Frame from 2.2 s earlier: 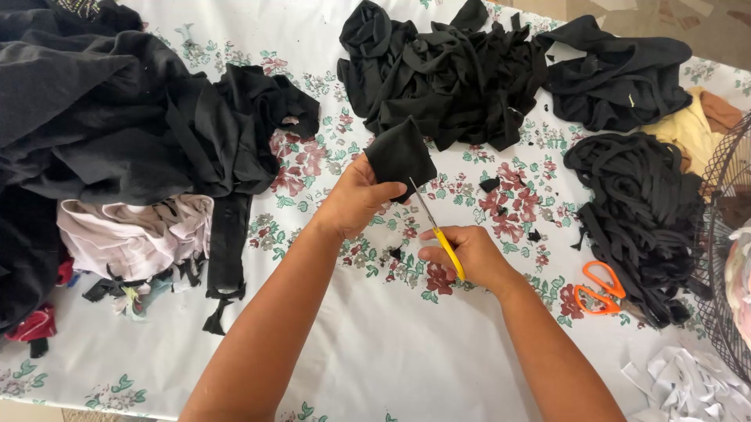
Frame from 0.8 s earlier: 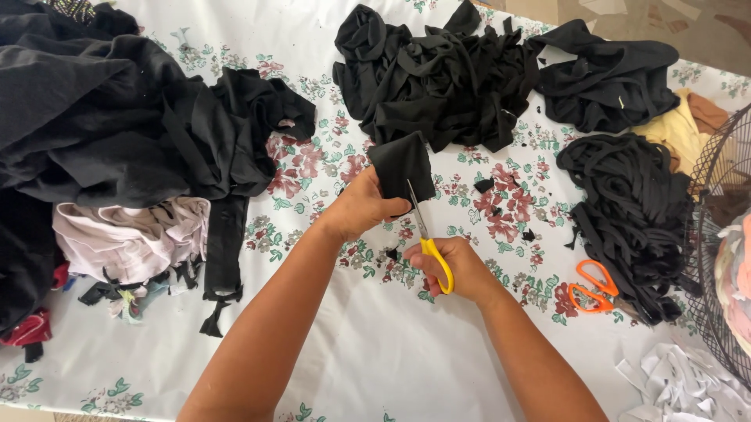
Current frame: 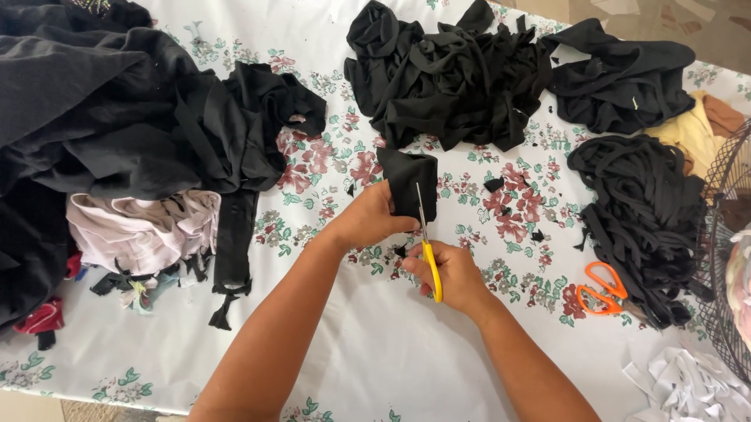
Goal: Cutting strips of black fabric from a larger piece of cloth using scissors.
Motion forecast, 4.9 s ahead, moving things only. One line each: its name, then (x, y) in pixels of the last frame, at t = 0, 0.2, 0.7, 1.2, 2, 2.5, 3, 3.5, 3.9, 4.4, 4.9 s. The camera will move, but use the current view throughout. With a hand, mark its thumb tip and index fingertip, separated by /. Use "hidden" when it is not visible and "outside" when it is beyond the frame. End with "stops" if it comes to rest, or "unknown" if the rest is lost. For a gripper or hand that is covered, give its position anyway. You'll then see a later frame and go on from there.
yellow-handled scissors: (427, 246) (429, 248) (436, 250) (446, 249) (450, 252) (441, 255) (442, 258) (440, 259) (445, 250) (451, 254) (445, 253)
long black fabric piece: (410, 184) (411, 183) (417, 193) (423, 201) (418, 186) (424, 189) (423, 192) (420, 195) stops
left hand: (415, 227)/(421, 199) (415, 228)/(417, 205) (424, 245)/(426, 226) (422, 251)/(418, 232) (422, 219)/(428, 197) (426, 236)/(433, 188) (434, 231)/(432, 194) (430, 237)/(425, 187) (433, 243)/(438, 235) (434, 246)/(423, 189) (436, 242)/(427, 212)
right hand: (405, 262)/(409, 261) (407, 263)/(416, 271) (418, 263)/(421, 271) (427, 260)/(433, 275) (433, 263)/(436, 280) (422, 269)/(429, 280) (419, 270)/(433, 287) (420, 272)/(435, 289) (425, 261)/(439, 282) (438, 261)/(437, 283) (424, 267)/(438, 284)

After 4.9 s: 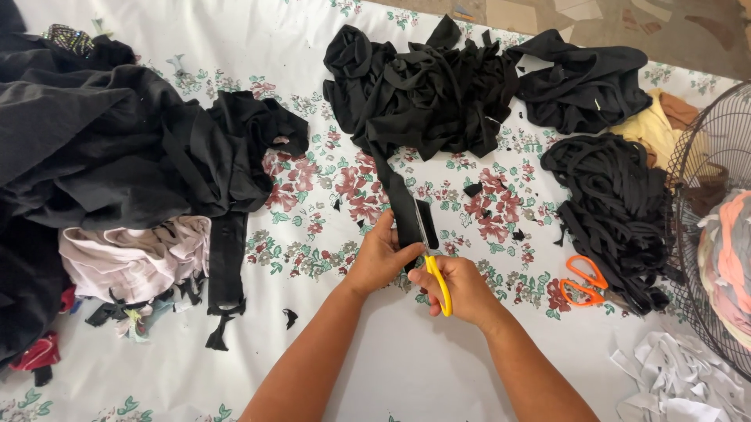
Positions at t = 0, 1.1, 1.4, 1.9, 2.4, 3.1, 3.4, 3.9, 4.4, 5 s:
yellow-handled scissors: (429, 258) (438, 254) (429, 258) (425, 259) (459, 217) (443, 183) (442, 188) (452, 190) (454, 192) (467, 192)
long black fabric piece: (404, 209) (411, 201) (408, 188) (395, 193) (401, 212) (414, 224) (417, 221) (419, 223) (417, 226) (423, 223)
left hand: (420, 248)/(410, 220) (417, 242)/(415, 220) (415, 210)/(419, 198) (392, 185)/(374, 195) (398, 233)/(390, 213) (414, 225)/(417, 218) (417, 224)/(418, 236) (415, 217)/(423, 212) (409, 209)/(415, 203) (421, 224)/(422, 213)
right hand: (410, 273)/(425, 289) (419, 265)/(428, 283) (410, 270)/(422, 288) (404, 272)/(417, 288) (437, 217)/(441, 220) (419, 204)/(420, 188) (421, 218)/(419, 182) (434, 220)/(423, 185) (434, 217)/(429, 186) (441, 208)/(440, 185)

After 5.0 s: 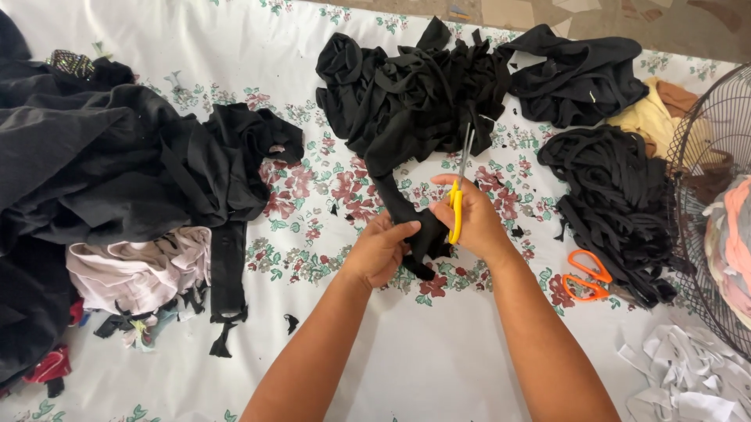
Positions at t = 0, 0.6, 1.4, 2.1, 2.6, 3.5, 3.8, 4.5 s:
yellow-handled scissors: (458, 189) (436, 245) (423, 242) (422, 242) (423, 247) (420, 255) (416, 254) (412, 259)
long black fabric piece: (417, 223) (391, 195) (403, 193) (405, 194) (398, 205) (381, 199) (382, 195) (383, 211)
left hand: (414, 224)/(415, 212) (372, 163)/(384, 164) (380, 172)/(399, 168) (407, 218)/(412, 180) (412, 226)/(405, 209) (389, 209)/(378, 172) (391, 220)/(377, 165) (363, 191)/(361, 181)
right hand: (433, 206)/(431, 183) (422, 268)/(420, 256) (403, 262)/(415, 262) (401, 257)/(417, 265) (406, 263)/(418, 270) (400, 269)/(415, 278) (399, 272)/(411, 276) (393, 276)/(413, 282)

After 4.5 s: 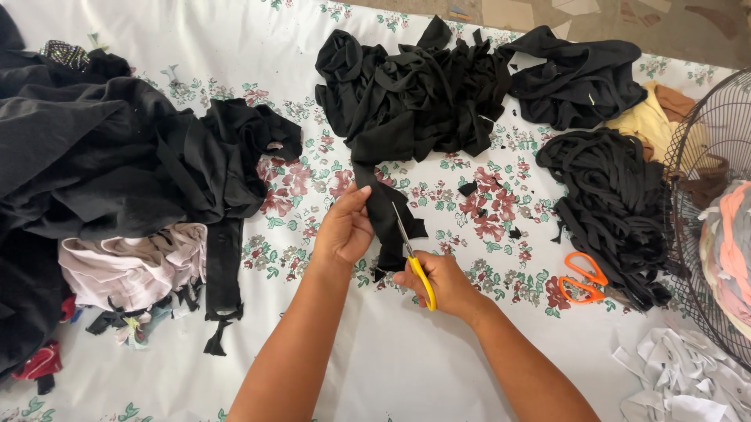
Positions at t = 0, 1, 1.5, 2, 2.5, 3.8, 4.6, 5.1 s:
yellow-handled scissors: (413, 259) (438, 262) (432, 267) (429, 270) (437, 272) (440, 271) (432, 269) (431, 269)
long black fabric piece: (385, 211) (370, 190) (368, 188) (375, 193) (372, 197) (372, 198) (389, 202) (382, 201)
left hand: (365, 190)/(364, 180) (261, 155)/(260, 133) (378, 211)/(394, 215) (389, 217)/(388, 211) (385, 220)/(403, 214) (382, 221)/(385, 225) (410, 237)/(402, 200) (387, 219)/(379, 214)
right hand: (394, 276)/(413, 283) (426, 274)/(432, 284) (422, 284)/(427, 291) (415, 287)/(429, 293) (438, 288)/(436, 300) (440, 286)/(434, 297) (424, 289)/(423, 291) (419, 287)/(426, 294)

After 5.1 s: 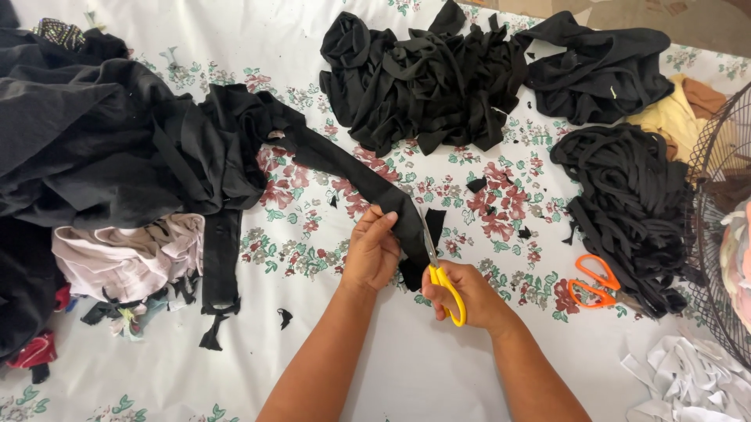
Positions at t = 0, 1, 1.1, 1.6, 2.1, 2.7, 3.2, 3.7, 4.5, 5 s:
left hand: (391, 215)/(383, 210) (391, 212)/(390, 203) (389, 212)/(388, 202) (388, 218)/(392, 207) (392, 222)/(398, 206) (408, 234)/(399, 189) (407, 234)/(392, 183) (408, 239)/(392, 183) (410, 238)/(415, 211) (414, 242)/(410, 217)
right hand: (423, 287)/(430, 294) (411, 297)/(427, 296) (410, 299)/(427, 296) (412, 299)/(425, 291) (411, 296)/(423, 290) stops

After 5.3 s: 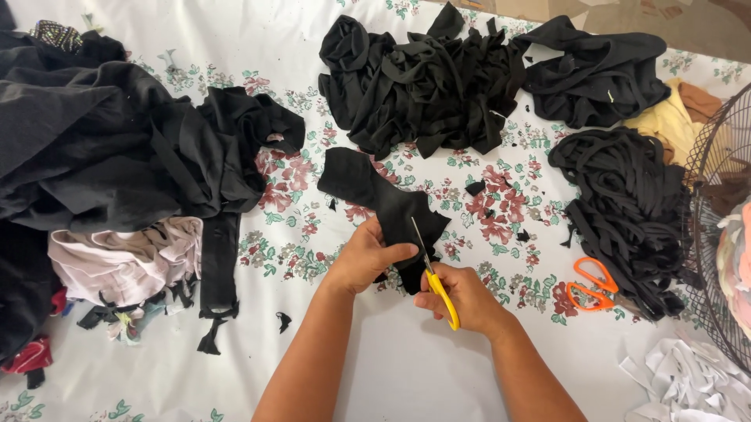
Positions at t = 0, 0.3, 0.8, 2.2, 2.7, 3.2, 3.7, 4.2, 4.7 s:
left hand: (412, 250)/(413, 223) (409, 246)/(408, 226) (408, 246)/(407, 223) (406, 233)/(401, 203) (405, 241)/(401, 204) (409, 247)/(401, 216) (413, 255)/(408, 220) (412, 240)/(408, 208) (410, 244)/(411, 206)

